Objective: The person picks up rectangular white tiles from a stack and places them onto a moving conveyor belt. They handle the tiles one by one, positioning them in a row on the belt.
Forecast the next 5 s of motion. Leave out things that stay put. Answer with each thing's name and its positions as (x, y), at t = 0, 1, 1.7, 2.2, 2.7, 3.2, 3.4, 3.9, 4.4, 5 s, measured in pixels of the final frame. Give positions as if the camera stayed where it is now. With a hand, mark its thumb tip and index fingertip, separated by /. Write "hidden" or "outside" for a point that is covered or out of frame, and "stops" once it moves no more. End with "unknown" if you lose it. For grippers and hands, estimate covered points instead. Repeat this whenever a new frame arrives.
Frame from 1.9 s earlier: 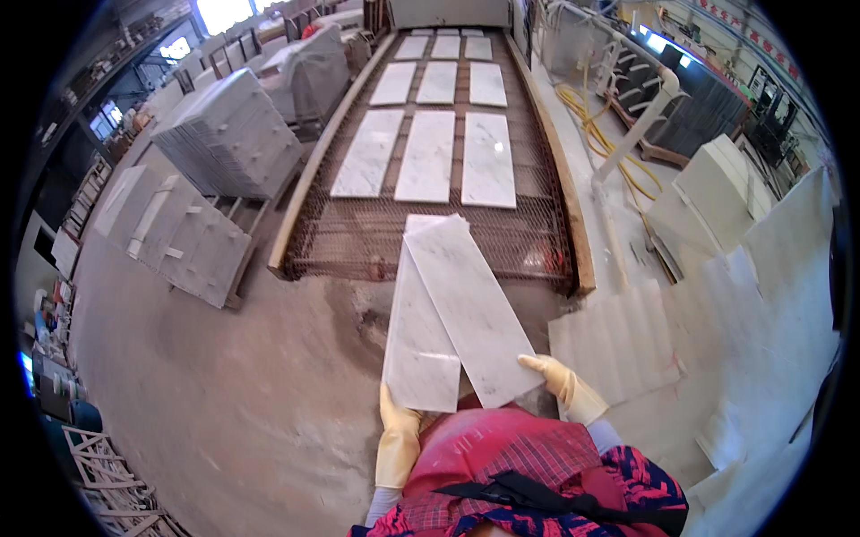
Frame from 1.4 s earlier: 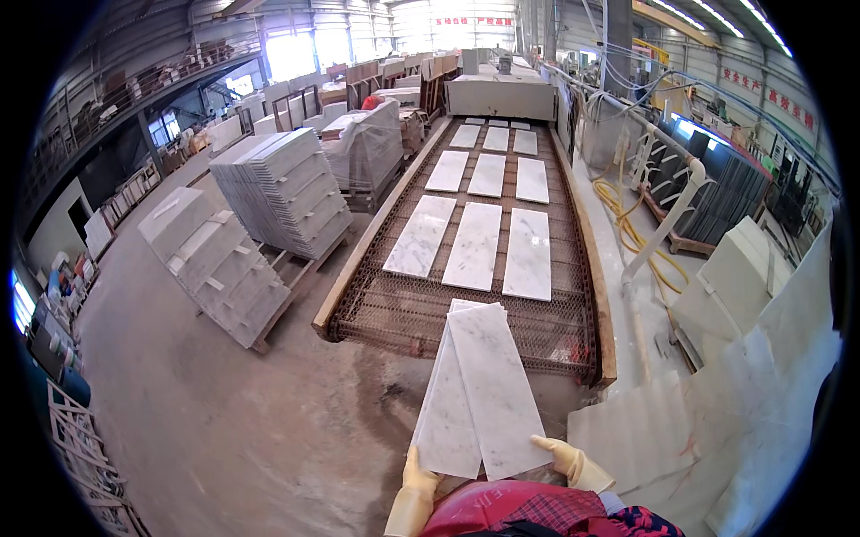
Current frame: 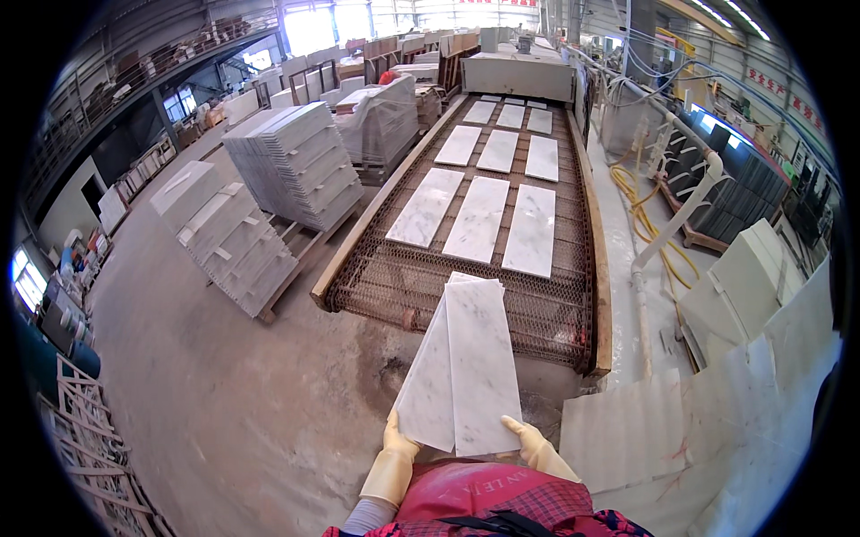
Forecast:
white marble tile: (482, 362) (484, 360) (482, 355) (479, 356) (473, 358) (471, 356) (472, 357) (463, 355) (429, 344) (378, 296)
white marble tile: (431, 377) (430, 376) (435, 371) (435, 368) (429, 365) (428, 367) (427, 369) (430, 370) (419, 389) (471, 337)
left hand: (393, 409)/(407, 405) (396, 410)/(408, 407) (403, 406)/(424, 404) (395, 400)/(410, 400) (388, 391)/(401, 390) (386, 389)/(398, 385) (387, 389)/(399, 385) (395, 393)/(407, 389) (417, 404)/(418, 399) (429, 420)/(426, 409)
right hand: (504, 417)/(497, 422) (508, 413)/(501, 418) (505, 414)/(497, 420) (498, 414)/(493, 421) (489, 412)/(484, 421) (486, 410)/(484, 419) (485, 410)/(485, 417) (483, 411)/(476, 415) (458, 387)/(459, 396) (385, 330)/(381, 338)

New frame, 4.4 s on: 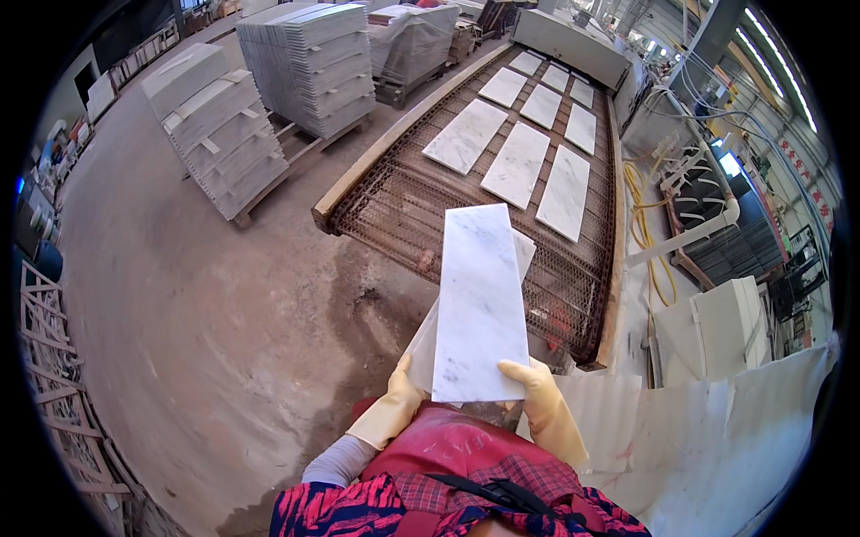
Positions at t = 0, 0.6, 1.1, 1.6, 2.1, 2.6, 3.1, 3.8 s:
white marble tile: (480, 301) (411, 224) (392, 236) stops
white marble tile: (425, 342) (487, 294) (482, 294) (482, 292) (482, 294) stops
left hand: (423, 360)/(419, 352) (425, 378)/(420, 362) (420, 363)/(425, 361) (428, 365)/(427, 363) (421, 363)/(426, 360) (408, 352)/(423, 350) (415, 349)/(425, 347) (405, 338)/(416, 342)
right hand: (507, 360)/(498, 369) (413, 268)/(402, 276) (375, 303)/(370, 295) (373, 306)/(368, 300) (377, 299)/(370, 299) (457, 328)/(450, 317) (473, 365)/(467, 367) (470, 365)/(460, 382)

